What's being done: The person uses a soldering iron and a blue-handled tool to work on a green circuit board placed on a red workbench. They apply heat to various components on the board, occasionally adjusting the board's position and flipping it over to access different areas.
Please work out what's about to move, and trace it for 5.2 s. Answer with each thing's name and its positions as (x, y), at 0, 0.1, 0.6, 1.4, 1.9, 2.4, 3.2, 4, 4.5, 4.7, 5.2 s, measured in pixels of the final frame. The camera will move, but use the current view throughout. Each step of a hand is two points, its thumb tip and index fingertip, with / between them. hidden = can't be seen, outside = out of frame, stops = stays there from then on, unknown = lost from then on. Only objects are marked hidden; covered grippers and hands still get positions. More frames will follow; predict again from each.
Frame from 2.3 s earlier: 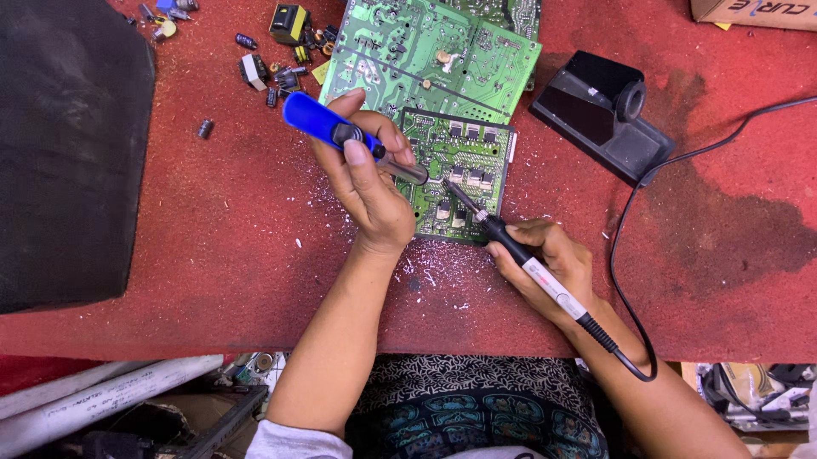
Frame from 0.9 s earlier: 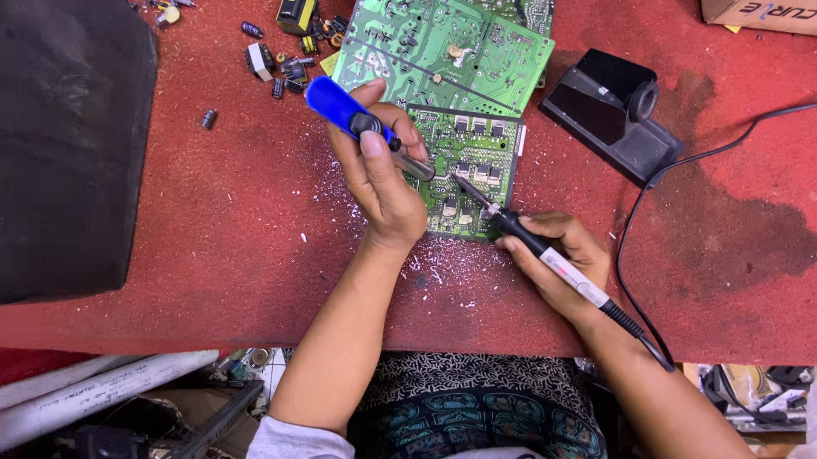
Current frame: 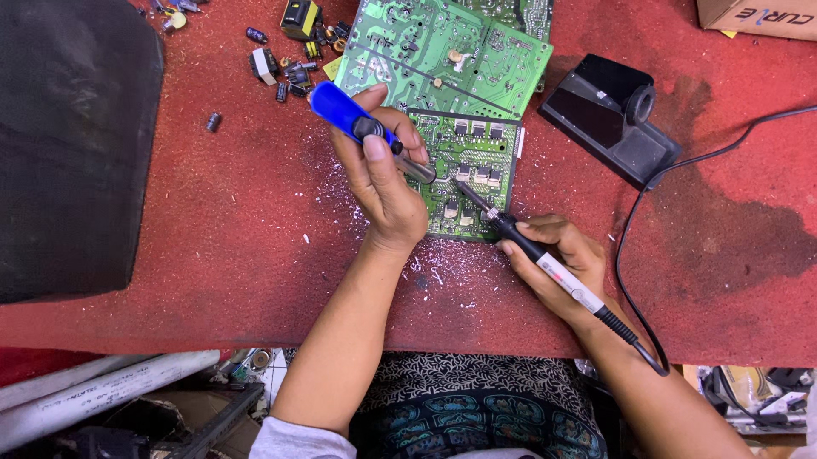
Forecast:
black and white soldering iron: (541, 258) (542, 258) (542, 257) (527, 264) (508, 274) (511, 274) (509, 273) (512, 272) (515, 271) stops
right hand: (507, 248)/(527, 238) (506, 248)/(528, 240) (505, 246)/(525, 236) (491, 252)/(508, 241) (489, 262)/(489, 256) (491, 262)/(490, 254) (489, 259)/(490, 249) (489, 258)/(493, 251) (490, 257)/(496, 250) (491, 257)/(499, 249) (496, 254)/(505, 241)

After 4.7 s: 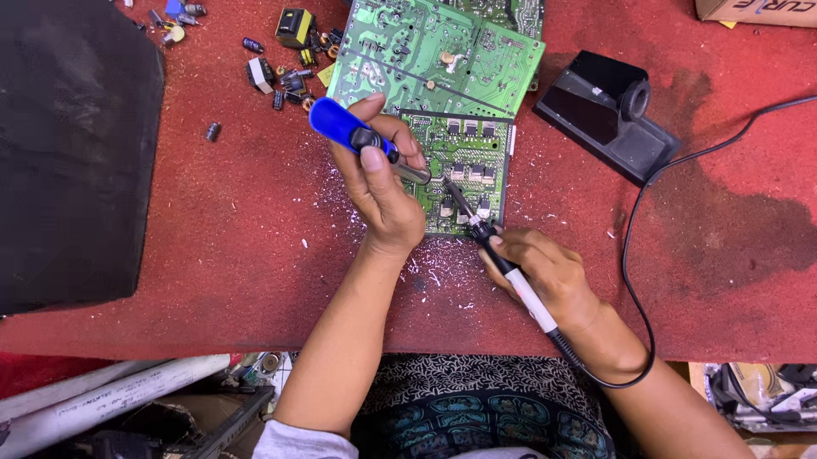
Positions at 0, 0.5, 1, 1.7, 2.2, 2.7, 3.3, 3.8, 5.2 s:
black and white soldering iron: (509, 270) (512, 268) (508, 271) (515, 269) (527, 265) (535, 256) (573, 138) (577, 161) (580, 162)
right hand: (486, 257)/(493, 249) (491, 254)/(499, 241) (487, 259)/(492, 252) (488, 257)/(493, 246) (498, 251)/(510, 231) (501, 244)/(515, 225) (505, 142)/(512, 144) (509, 146)/(530, 176) (524, 147)/(527, 162)

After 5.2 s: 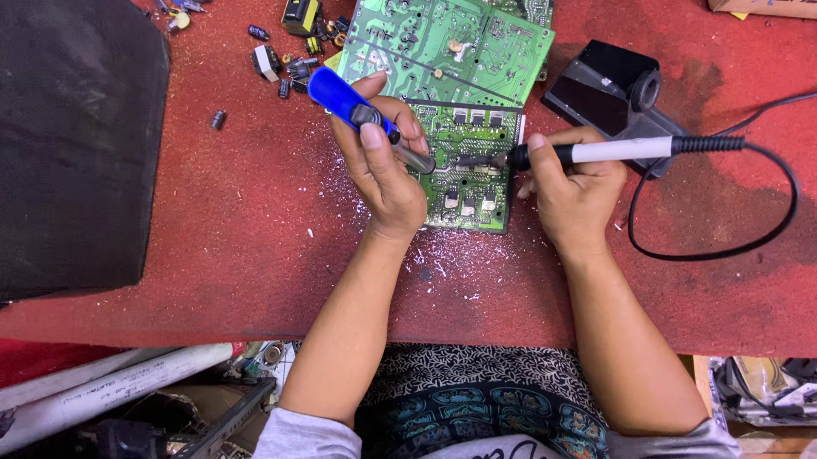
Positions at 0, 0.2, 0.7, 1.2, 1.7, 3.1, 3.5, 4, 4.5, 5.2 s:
black and white soldering iron: (592, 152) (594, 150) (594, 154) (507, 270) (506, 270) (500, 271) (501, 269) (535, 257) (534, 256) (519, 270)
right hand: (536, 136)/(538, 151) (538, 135)/(541, 152) (534, 144)/(548, 156) (473, 241)/(501, 236) (474, 244)/(500, 233) (472, 252)/(500, 244) (474, 252)/(501, 243) (492, 244)/(512, 223) (502, 240)/(507, 229) (490, 251)/(496, 238)

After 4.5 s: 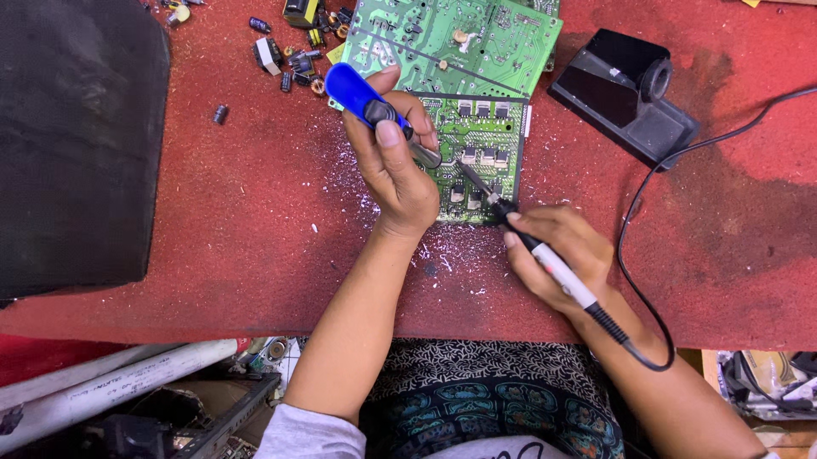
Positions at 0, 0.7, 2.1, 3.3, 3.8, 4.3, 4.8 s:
black and white soldering iron: (540, 250) (525, 265) (543, 247) (565, 225) (565, 226) (548, 245) (535, 253)
left hand: (386, 124)/(393, 79) (386, 123)/(393, 80) (383, 122)/(390, 80) (377, 120)/(385, 77) (381, 121)/(389, 78) (377, 121)/(383, 80) (358, 123)/(362, 76)
right hand: (508, 234)/(513, 222) (495, 246)/(501, 232) (512, 238)/(527, 223) (532, 215)/(537, 201) (533, 214)/(538, 201) (518, 234)/(531, 219) (506, 242)/(520, 229)

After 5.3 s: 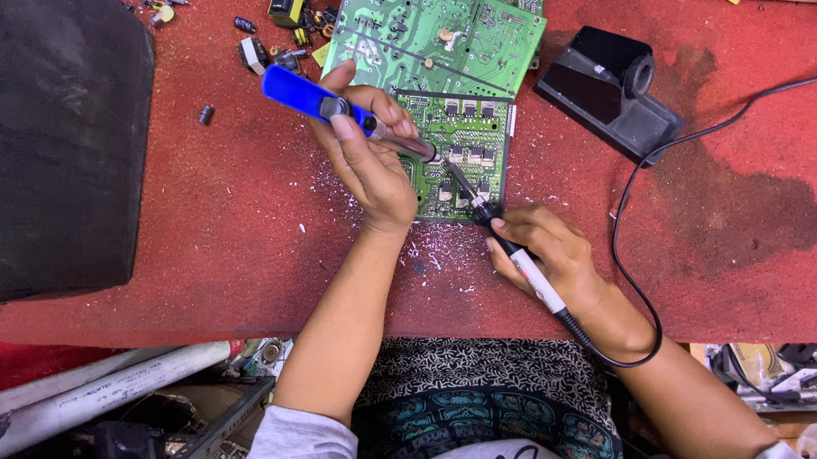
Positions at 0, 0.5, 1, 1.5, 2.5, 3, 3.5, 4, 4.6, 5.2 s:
blue desoldering pump: (350, 115) (355, 114) (369, 112) (504, 119) (275, 95) (335, 106) (354, 107) (372, 111) (368, 110) (366, 108)
black and white soldering iron: (517, 254) (514, 255) (518, 256) (583, 241) (528, 249) stops
left hand: (341, 118)/(346, 72) (348, 119)/(356, 74) (368, 119)/(375, 73) (517, 130)/(500, 70) (245, 84)/(242, 35) (314, 103)/(320, 56) (351, 107)/(354, 65) (375, 116)/(382, 70) (368, 112)/(376, 67) (367, 110)/(374, 66)
right hand: (487, 245)/(497, 229) (486, 246)/(493, 231) (488, 247)/(495, 231) (554, 217)/(573, 211) (497, 244)/(508, 225) (494, 242)/(501, 220) (493, 241)/(507, 223) (493, 242)/(505, 223) (497, 242)/(511, 227) (501, 241)/(513, 223)

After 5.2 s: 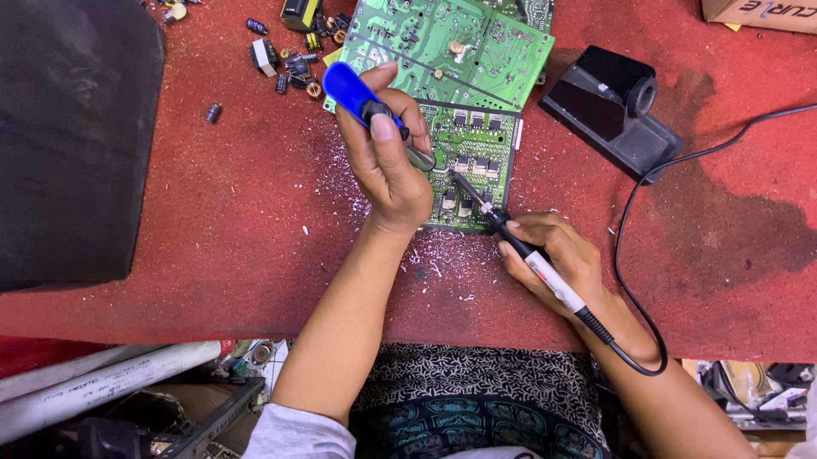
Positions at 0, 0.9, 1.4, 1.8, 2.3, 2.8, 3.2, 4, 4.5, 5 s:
blue desoldering pump: (379, 116) (380, 115) (371, 121) (372, 120) (378, 120) (381, 119) (384, 120) (489, 139) (300, 109) (323, 94)
black and white soldering iron: (530, 255) (533, 253) (533, 253) (530, 254) (527, 255) (529, 255) (529, 256) (579, 245) (548, 257) (538, 257)
left hand: (381, 118)/(389, 75) (380, 118)/(392, 77) (365, 123)/(369, 78) (375, 121)/(370, 75) (380, 122)/(375, 78) (384, 123)/(382, 78) (387, 123)/(384, 77) (510, 149)/(502, 93) (289, 88)/(263, 39) (320, 92)/(347, 73)
right hand: (502, 251)/(515, 234) (506, 245)/(516, 230) (504, 244)/(516, 228) (501, 248)/(511, 230) (498, 250)/(509, 234) (498, 250)/(511, 227) (499, 251)/(513, 230) (553, 224)/(573, 212) (517, 243)/(536, 227) (504, 248)/(523, 230)

